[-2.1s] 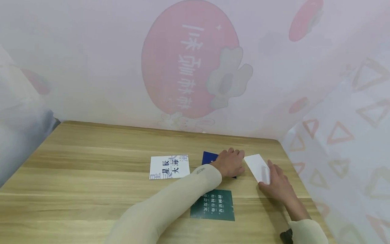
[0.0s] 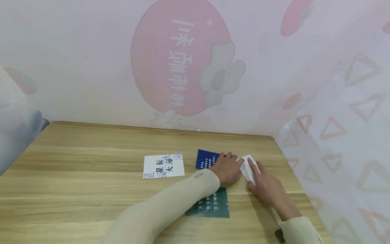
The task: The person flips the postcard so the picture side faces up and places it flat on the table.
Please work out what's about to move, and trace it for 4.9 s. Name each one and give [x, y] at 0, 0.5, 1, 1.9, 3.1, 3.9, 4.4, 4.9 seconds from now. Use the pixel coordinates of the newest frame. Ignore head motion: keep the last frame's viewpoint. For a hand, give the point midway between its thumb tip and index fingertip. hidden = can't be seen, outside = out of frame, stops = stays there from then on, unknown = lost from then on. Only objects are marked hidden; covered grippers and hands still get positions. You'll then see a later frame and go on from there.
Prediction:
right hand: [242, 169] [242, 170] [245, 174] [247, 177] [245, 178] [246, 180] [250, 180] [254, 179]

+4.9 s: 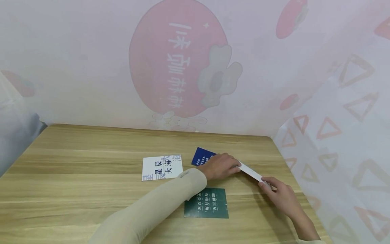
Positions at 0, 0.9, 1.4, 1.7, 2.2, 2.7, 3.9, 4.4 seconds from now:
left hand: [233, 168] [234, 165] [234, 163] stops
right hand: [252, 180] [256, 177] [257, 176] [257, 176] [259, 174] stops

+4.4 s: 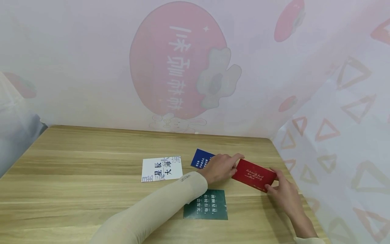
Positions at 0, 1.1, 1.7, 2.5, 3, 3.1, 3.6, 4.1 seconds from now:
left hand: [233, 163] [233, 169] [232, 171] [231, 172] [231, 173] [232, 174] [231, 175] [230, 177]
right hand: [260, 175] [254, 179] [254, 179] [253, 181] [253, 182] [252, 182] [251, 183] [250, 186]

